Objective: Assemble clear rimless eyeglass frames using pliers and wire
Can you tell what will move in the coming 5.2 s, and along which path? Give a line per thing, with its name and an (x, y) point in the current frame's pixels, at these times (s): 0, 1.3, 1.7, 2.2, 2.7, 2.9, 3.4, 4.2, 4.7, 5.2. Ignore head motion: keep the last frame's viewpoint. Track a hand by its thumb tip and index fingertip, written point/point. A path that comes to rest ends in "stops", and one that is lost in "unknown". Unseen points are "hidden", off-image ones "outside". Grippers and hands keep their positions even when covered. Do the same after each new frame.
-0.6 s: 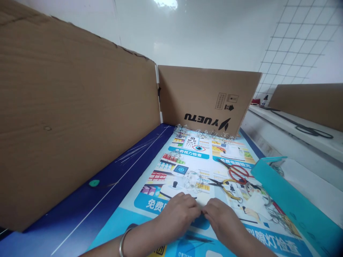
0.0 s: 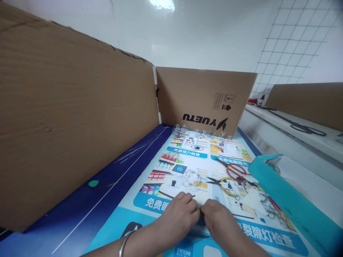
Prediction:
left hand: (196, 216)/(194, 217) (198, 201)/(196, 206) (198, 199)/(196, 205) (197, 198)/(194, 205) (197, 202)/(192, 206) (197, 202)/(193, 206) (195, 202)/(191, 205) (182, 190)/(177, 195) (193, 212)/(192, 217) (191, 217)/(189, 224)
right hand: (207, 212)/(204, 218) (201, 199)/(200, 203) (201, 198)/(200, 201) (200, 201)/(201, 204) (198, 201)/(198, 205) (197, 202)/(199, 206) (198, 206)/(198, 209) (207, 241)/(210, 244) (205, 218)/(203, 224) (205, 221)/(206, 228)

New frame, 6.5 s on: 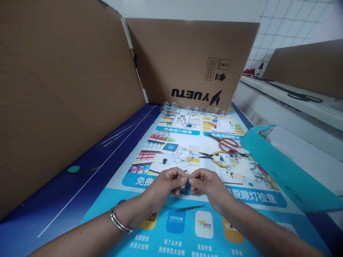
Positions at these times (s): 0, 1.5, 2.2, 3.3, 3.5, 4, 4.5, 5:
thin metal wire piece: hidden hidden hidden (191, 195) (191, 191) (192, 190) (190, 187) (189, 180)
left hand: (189, 178)/(186, 181) (184, 173)/(180, 178) (185, 178)/(181, 182) (188, 190)/(187, 195) (186, 185)/(185, 190) (188, 191)/(189, 193) (186, 190)/(186, 192) (180, 182)/(183, 185)
right hand: (190, 179)/(192, 181) (192, 209)/(194, 205) (195, 210)/(198, 213) (195, 195)/(196, 198) (196, 191)/(196, 196) (197, 189)/(200, 196) (197, 188)/(197, 194) (196, 184)/(192, 188)

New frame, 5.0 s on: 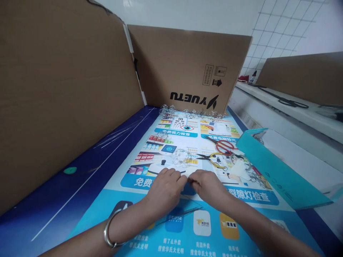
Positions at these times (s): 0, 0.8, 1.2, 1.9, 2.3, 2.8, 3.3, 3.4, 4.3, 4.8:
thin metal wire piece: (188, 179) (186, 173) (185, 173) (191, 174) (194, 177) stops
thin metal wire piece: hidden hidden hidden hidden hidden hidden (191, 198) (191, 193) (192, 193) (191, 182)
left hand: (179, 182)/(182, 185) (184, 171)/(182, 177) (184, 171)/(182, 177) (182, 170)/(182, 175) (180, 169)/(180, 175) (179, 167)/(180, 173) (183, 176)/(184, 180) (186, 182)/(187, 188) (188, 196)/(187, 197) (181, 184)/(183, 187)
right hand: (195, 183)/(191, 187) (187, 173)/(188, 173) (187, 173)/(188, 173) (199, 173)/(198, 175) (199, 176)/(198, 175) (193, 212)/(195, 213) (198, 202)/(201, 206) (198, 198)/(202, 202) (197, 193)/(202, 200) (196, 184)/(194, 189)

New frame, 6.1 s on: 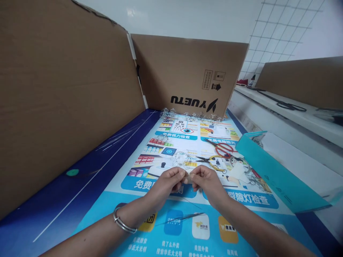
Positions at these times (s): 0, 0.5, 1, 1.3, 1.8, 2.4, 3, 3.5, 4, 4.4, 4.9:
thin metal wire piece: (189, 176) (199, 174) stops
thin metal wire piece: hidden hidden hidden hidden (191, 209) (191, 199) (192, 196) (192, 190) (192, 181) (189, 175) (187, 171)
left hand: (185, 171)/(186, 178) (183, 171)/(182, 176) (176, 165)/(177, 169) (176, 165)/(177, 170) (178, 169)/(179, 172) (189, 198)/(191, 202) (187, 200)/(187, 199) (187, 193)/(186, 194) (185, 179)/(188, 182) (186, 173)/(188, 176) (186, 170)/(187, 173)
right hand: (191, 175)/(192, 177) (203, 172)/(202, 174) (190, 225)/(192, 213) (191, 223)/(193, 221) (199, 208)/(203, 213) (195, 202)/(193, 203) (198, 200)/(197, 205) (200, 192)/(195, 196) (198, 184)/(196, 185) (193, 173)/(192, 175) (190, 169)/(190, 170)

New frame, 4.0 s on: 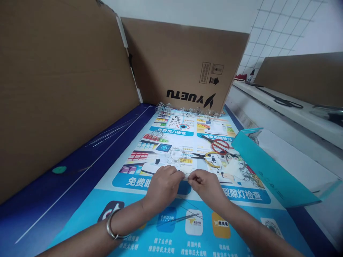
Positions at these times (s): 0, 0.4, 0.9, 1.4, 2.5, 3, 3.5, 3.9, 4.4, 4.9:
thin metal wire piece: (186, 178) (184, 172) (182, 168) (182, 170) (186, 185) hidden hidden hidden hidden hidden
left hand: (179, 176)/(183, 179) (180, 170)/(182, 173) (181, 167)/(181, 170) (179, 165)/(179, 171) (159, 164)/(158, 167) (156, 170)/(156, 172) (157, 196)/(154, 197) (155, 222)/(157, 223) (171, 220)/(172, 223) (163, 222)/(166, 223)
right hand: (192, 181)/(190, 182) (187, 171)/(187, 172) (185, 166)/(185, 167) (187, 169)/(186, 170) (190, 180)/(186, 182) (195, 202)/(193, 206) (195, 218)/(194, 205) (191, 216)/(190, 218) (193, 215)/(190, 217) (207, 211)/(207, 217)

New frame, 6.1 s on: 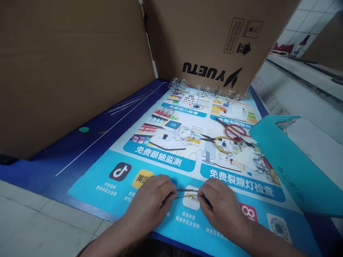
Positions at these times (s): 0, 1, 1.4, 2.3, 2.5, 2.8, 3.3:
left hand: (173, 192)/(174, 197) (173, 195)/(173, 197) (170, 196)/(173, 192) (171, 192)/(175, 194) (170, 192)/(175, 193) (171, 194)/(176, 196) (173, 195)/(177, 185)
right hand: (202, 195)/(201, 200) (200, 195)/(198, 197) (207, 196)/(205, 193) (203, 192)/(203, 196) (206, 194)/(204, 196) (208, 193)/(208, 194) (206, 189)/(201, 187)

